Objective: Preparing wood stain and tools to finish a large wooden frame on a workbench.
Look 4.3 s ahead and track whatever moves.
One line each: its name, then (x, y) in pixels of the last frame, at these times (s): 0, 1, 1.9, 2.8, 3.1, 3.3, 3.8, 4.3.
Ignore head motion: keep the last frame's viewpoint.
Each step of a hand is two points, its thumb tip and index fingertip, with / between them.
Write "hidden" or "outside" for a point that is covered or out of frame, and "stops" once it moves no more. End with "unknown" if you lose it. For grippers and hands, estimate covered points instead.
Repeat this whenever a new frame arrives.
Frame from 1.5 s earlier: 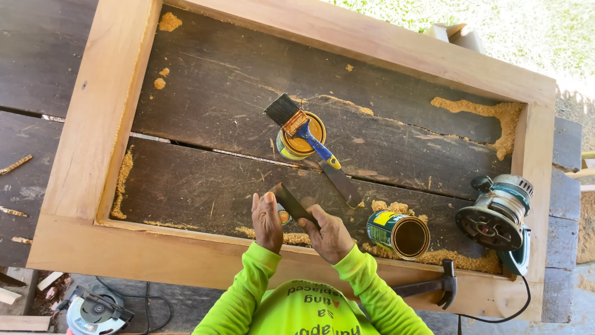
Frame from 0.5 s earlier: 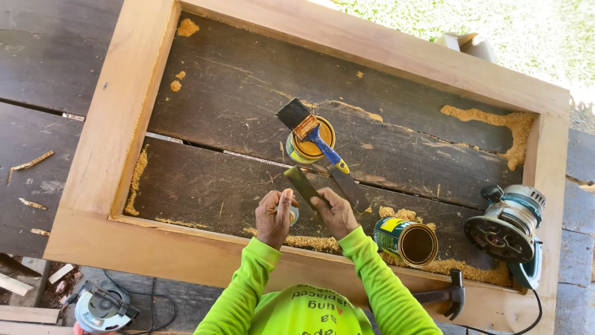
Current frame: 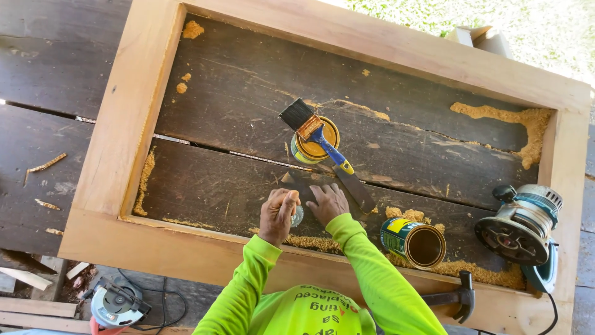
wood-handled chisel: (311, 195) (328, 199) stops
clear glass bottle: (296, 216) (294, 215) (435, 281) stops
small bottle cap: (293, 195) (256, 219) hidden hidden hidden hidden (301, 231) (303, 230)
left hand: (295, 194)/(295, 208) (249, 191)/(255, 203) (297, 212)/(297, 219) (298, 210)/(298, 215) (302, 212)/(301, 218) (303, 212)/(302, 218) (305, 212)/(304, 216) (303, 231)/(306, 216)
right hand: (308, 204)/(313, 185) (288, 231)/(294, 199) (421, 288)/(447, 266) (428, 288)/(441, 265) (429, 289)/(441, 270) (427, 289)/(441, 267) stops

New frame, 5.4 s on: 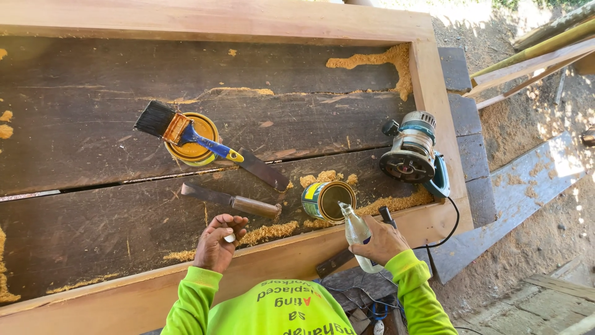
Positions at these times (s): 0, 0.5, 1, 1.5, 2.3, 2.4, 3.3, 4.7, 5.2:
clear glass bottle: (360, 238) (357, 234) (373, 212) (321, 218) (192, 221) (188, 222) (183, 225) hidden hidden
small bottle cap: (230, 237) (229, 237) (228, 237) (221, 230) (168, 231) (162, 230) (177, 214) hidden hidden
left hand: (230, 232)/(228, 221) (230, 229)/(229, 219) (227, 227)/(227, 216) (220, 239)/(216, 218) (157, 239)/(157, 218) (152, 237)/(151, 217) (164, 216)/(163, 195) (200, 190)/(202, 188) (213, 195)/(210, 202)
right hand: (353, 248)/(363, 226) (348, 244)/(362, 213) (363, 224)/(382, 193) (315, 236)/(331, 196) (194, 241)/(186, 204) (190, 240)/(181, 203) (190, 234)/(188, 202) (204, 232)/(206, 215) (225, 225)/(223, 214)

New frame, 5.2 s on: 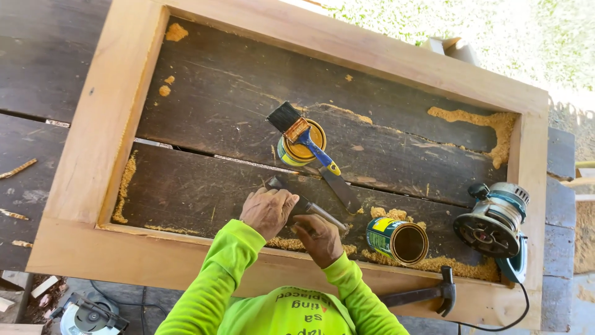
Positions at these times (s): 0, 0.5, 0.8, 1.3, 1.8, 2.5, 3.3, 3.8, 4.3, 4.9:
clear glass bottle: hidden hidden hidden hidden (270, 213) (272, 252) stops
left hand: (296, 198)/(288, 203) (289, 202)/(285, 203) (289, 209)/(287, 202) (288, 205)/(288, 204) (281, 213)/(277, 207) (264, 283)/(255, 271) outside outside outside outside
right hand: (295, 228)/(295, 218) (310, 222)/(310, 216) (313, 221)/(313, 214) (311, 221)/(311, 215) (320, 226)/(320, 220) (380, 292)/(382, 286) outside outside outside outside

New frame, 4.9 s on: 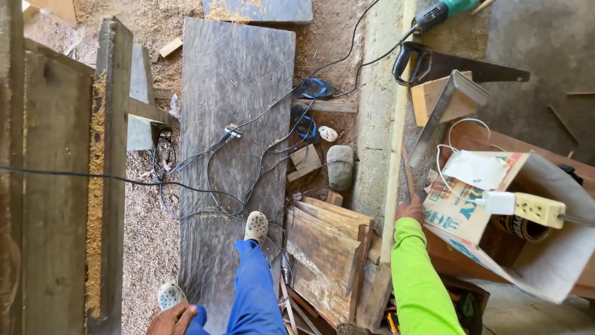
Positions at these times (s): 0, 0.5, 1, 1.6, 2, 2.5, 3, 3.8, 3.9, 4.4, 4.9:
thin wooden stick: (408, 175) (327, 205) outside hidden outside outside outside outside outside outside outside
left hand: (195, 306)/(192, 315) (239, 295)/(240, 294) outside outside outside outside outside outside outside outside outside
right hand: (401, 199)/(415, 192) (353, 223)/(355, 221) outside/(256, 327) outside outside outside outside outside outside outside outside

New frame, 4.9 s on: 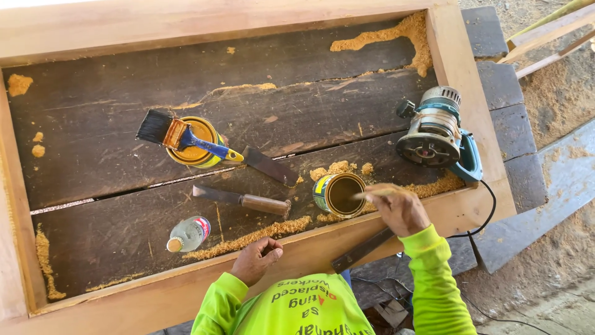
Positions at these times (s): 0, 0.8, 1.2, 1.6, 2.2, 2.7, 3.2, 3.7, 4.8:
thin wooden stick: (377, 194) (376, 193) (378, 191) (376, 190) (362, 201) (374, 195) (375, 186) (361, 194) (375, 192)
right hand: (368, 195)/(360, 194) (367, 197)/(360, 195) (370, 194)/(362, 192) (368, 193)/(368, 190) (353, 206)/(344, 198) (365, 198)/(357, 197) (365, 188)/(358, 184) (354, 195)/(348, 185) (366, 195)/(360, 194)

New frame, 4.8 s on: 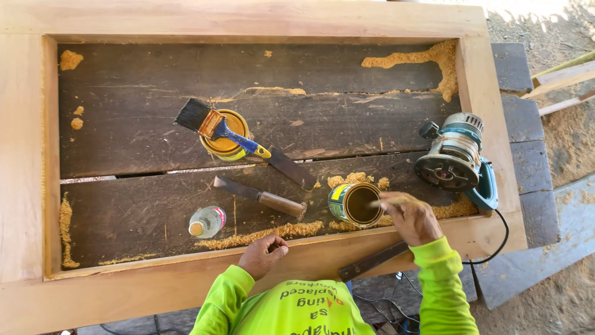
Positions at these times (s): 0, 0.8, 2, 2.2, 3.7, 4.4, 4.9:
thin wooden stick: (392, 202) (392, 201) (387, 198) (373, 211) (374, 209) (380, 201) (373, 210)
right hand: (384, 203)/(377, 202) (383, 202)/(375, 197) (381, 201)/(375, 192) (367, 215)/(362, 205) (364, 211)/(358, 199) (371, 202)/(364, 192) (365, 215)/(359, 205)

